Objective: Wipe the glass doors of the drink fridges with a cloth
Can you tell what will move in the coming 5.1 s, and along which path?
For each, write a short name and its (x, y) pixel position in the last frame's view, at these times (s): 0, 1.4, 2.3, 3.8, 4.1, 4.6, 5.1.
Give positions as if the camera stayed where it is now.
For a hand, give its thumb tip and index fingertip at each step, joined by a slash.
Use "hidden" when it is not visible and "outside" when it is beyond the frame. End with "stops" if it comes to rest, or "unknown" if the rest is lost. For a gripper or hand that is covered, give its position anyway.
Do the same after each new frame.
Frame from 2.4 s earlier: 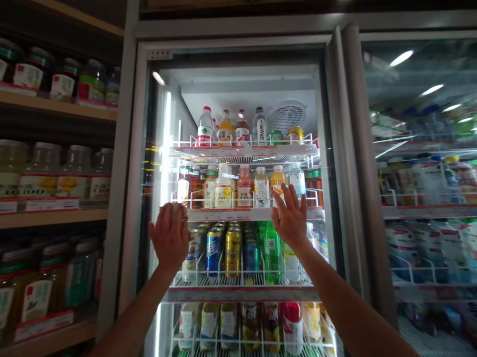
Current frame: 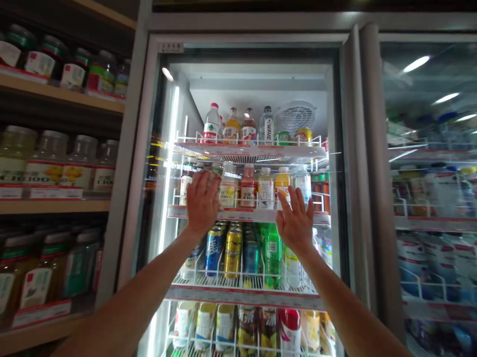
small white cloth: (208, 178) (202, 217) (162, 228) (196, 234) (155, 218) (185, 205) (227, 213)
left hand: (218, 195)/(220, 180) (210, 232)/(212, 215) (178, 244)/(177, 225) (202, 250)/(207, 232) (173, 229)/(169, 210) (201, 222)/(204, 204) (229, 231)/(238, 216)
right hand: (279, 210)/(278, 193) (262, 219)/(259, 201) (238, 232)/(234, 214) (248, 236)/(244, 222) (248, 237)/(243, 220) (249, 237)/(246, 218) (276, 217)/(281, 198)

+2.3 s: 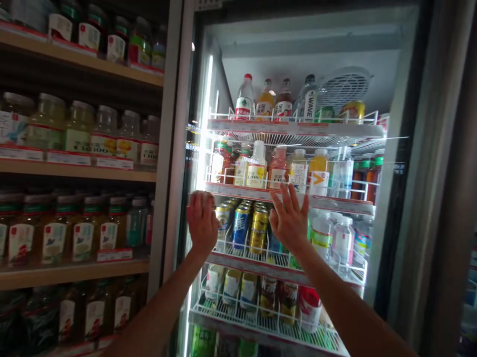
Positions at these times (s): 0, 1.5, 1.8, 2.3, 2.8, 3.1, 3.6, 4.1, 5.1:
small white cloth: (201, 199) (231, 208) (195, 190) (222, 180) (262, 191) (239, 169) (232, 164) (240, 162) (247, 164)
left hand: (215, 215)/(214, 198) (236, 223)/(242, 207) (210, 201)/(207, 184) (236, 198)/(240, 180) (263, 209)/(274, 195) (251, 186)/(255, 169) (242, 178)/(246, 160) (249, 178)/(253, 161) (252, 179)/(259, 165)
right hand: (272, 210)/(269, 192) (282, 216)/(278, 201) (282, 217)/(278, 199) (283, 217)/(283, 197) (314, 200)/(322, 181) (314, 201)/(321, 181) unknown

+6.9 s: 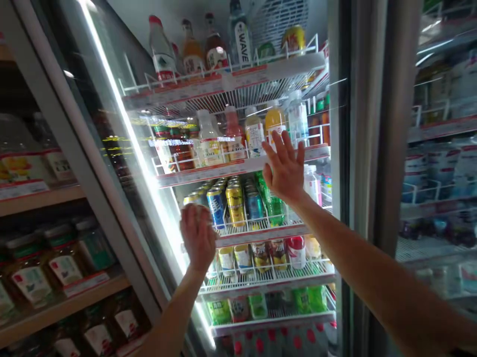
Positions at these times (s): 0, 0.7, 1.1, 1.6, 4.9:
small white cloth: (197, 215) (184, 217) (213, 224) (203, 209) hidden
left hand: (210, 227)/(207, 211) (196, 229)/(196, 215) (212, 234)/(221, 223) (205, 223)/(212, 209) unknown

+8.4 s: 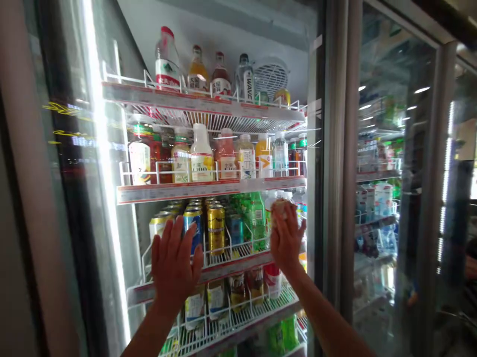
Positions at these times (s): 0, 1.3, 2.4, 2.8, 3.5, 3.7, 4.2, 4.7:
small white cloth: (282, 209) (316, 184) (243, 172) (273, 150) (315, 141) (267, 137) (241, 127) (231, 138)
left hand: (198, 244)/(196, 224) (191, 213)/(179, 186) (195, 200)/(182, 172) (180, 176)/(163, 144) (183, 164)/(166, 132) (183, 164)/(166, 132) (184, 167)/(168, 136) (165, 146)/(147, 116)
right hand: (272, 227)/(271, 210) (300, 196)/(307, 179) (244, 189)/(238, 169) (266, 167)/(266, 147) (302, 146)/(307, 132) (263, 153)/(260, 133) (241, 143)/(233, 125) (238, 155)/(229, 136)

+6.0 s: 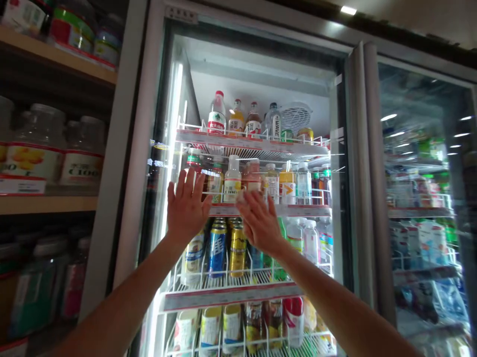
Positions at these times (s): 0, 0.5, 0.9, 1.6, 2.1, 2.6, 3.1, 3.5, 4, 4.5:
small white cloth: (246, 200) (252, 205) (239, 210) (269, 193) (259, 198) (251, 238) (248, 277) (260, 264) (292, 231) (342, 225)
left hand: (211, 196)/(205, 174) (212, 198)/(205, 176) (211, 201)/(204, 178) (212, 219)/(206, 196) (211, 221)/(206, 198) (213, 235)/(209, 212) (216, 251)/(213, 230) stops
right hand: (251, 215)/(242, 197) (256, 221)/(248, 205) (248, 222)/(241, 205) (263, 214)/(260, 195) (255, 220)/(249, 201) (251, 261)/(242, 246) (250, 295)/(237, 281) (263, 279)/(252, 262) (288, 246)/(285, 228) (325, 237)/(332, 220)

